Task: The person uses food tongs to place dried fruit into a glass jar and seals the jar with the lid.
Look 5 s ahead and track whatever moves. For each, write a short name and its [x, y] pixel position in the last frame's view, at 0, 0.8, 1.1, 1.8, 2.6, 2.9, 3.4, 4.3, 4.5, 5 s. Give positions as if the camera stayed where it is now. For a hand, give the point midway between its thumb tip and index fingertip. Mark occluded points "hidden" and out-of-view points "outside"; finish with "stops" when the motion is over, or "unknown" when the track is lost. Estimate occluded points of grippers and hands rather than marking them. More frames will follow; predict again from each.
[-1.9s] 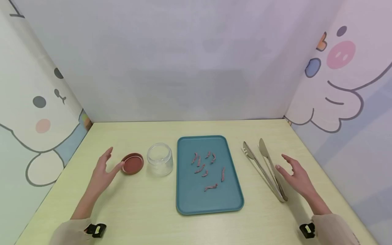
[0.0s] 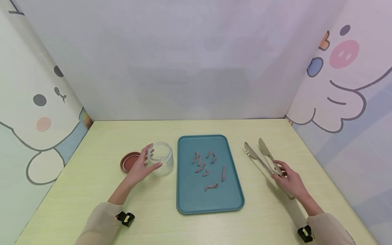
metal food tongs: [268, 166] [268, 161] [267, 157] [261, 156] [256, 158] [253, 159] [249, 164] [245, 171] [245, 172] [244, 176]
right hand: [276, 169] [276, 167] [276, 165] [270, 171] [266, 173] [263, 173] [262, 176] [259, 182] [258, 184] [257, 187]

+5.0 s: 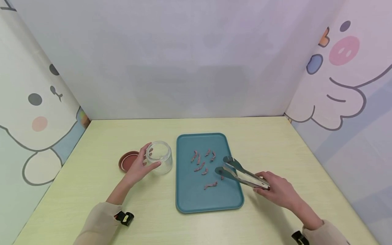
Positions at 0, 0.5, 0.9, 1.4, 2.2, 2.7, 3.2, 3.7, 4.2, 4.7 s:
metal food tongs: [243, 175] [242, 176] [240, 178] [240, 177] [240, 165] [233, 150] [217, 142] [201, 145] [186, 148] [176, 149]
right hand: [257, 185] [255, 189] [254, 190] [254, 190] [254, 178] [247, 162] [232, 154] [216, 156] [202, 157] [191, 158]

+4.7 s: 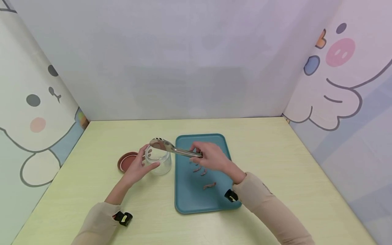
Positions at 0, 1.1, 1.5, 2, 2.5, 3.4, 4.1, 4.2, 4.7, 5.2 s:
metal food tongs: [175, 150] [202, 138] [220, 137] [229, 148] [229, 163] [230, 167] [231, 167] [231, 167] [232, 167] [232, 157]
pink dried fruit strip: [212, 157] [212, 157] [212, 157] [212, 157] [212, 157] [212, 157] [214, 156] [213, 156] [214, 156] [214, 145]
right hand: [190, 158] [213, 148] [229, 147] [240, 158] [241, 173] [241, 177] [242, 178] [242, 178] [242, 178] [243, 168]

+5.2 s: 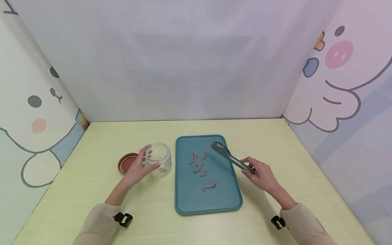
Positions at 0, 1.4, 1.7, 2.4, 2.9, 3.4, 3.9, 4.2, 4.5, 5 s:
metal food tongs: [232, 158] [191, 152] [191, 152] [208, 164] [207, 169] [206, 170] [207, 170] [210, 167] [212, 159] [208, 147]
pink dried fruit strip: [214, 146] [185, 169] [185, 169] [185, 169] [185, 169] [185, 169] [185, 170] [188, 163] [190, 153] [186, 142]
right hand: [243, 169] [204, 162] [204, 162] [222, 171] [222, 174] [219, 175] [220, 177] [223, 174] [226, 167] [222, 155]

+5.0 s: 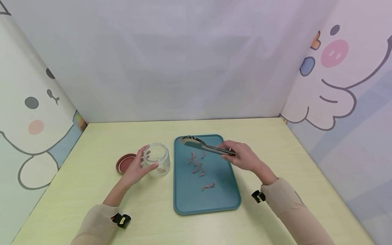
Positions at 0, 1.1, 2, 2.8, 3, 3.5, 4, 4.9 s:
metal food tongs: [206, 147] [181, 149] [202, 145] [220, 159] stops
pink dried fruit strip: [184, 142] [156, 144] [156, 159] stops
right hand: [220, 155] [195, 155] [214, 154] [230, 170] [230, 171] [233, 174] [233, 172] [233, 171]

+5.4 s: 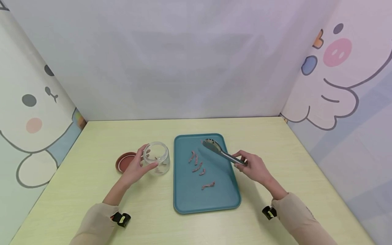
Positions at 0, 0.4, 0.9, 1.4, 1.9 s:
metal food tongs: [224, 153] [219, 149] [206, 147] [188, 151] hidden
pink dried fruit strip: [204, 142] [195, 136] [179, 135] [159, 142] hidden
right hand: [235, 163] [231, 159] [218, 157] [201, 161] unknown

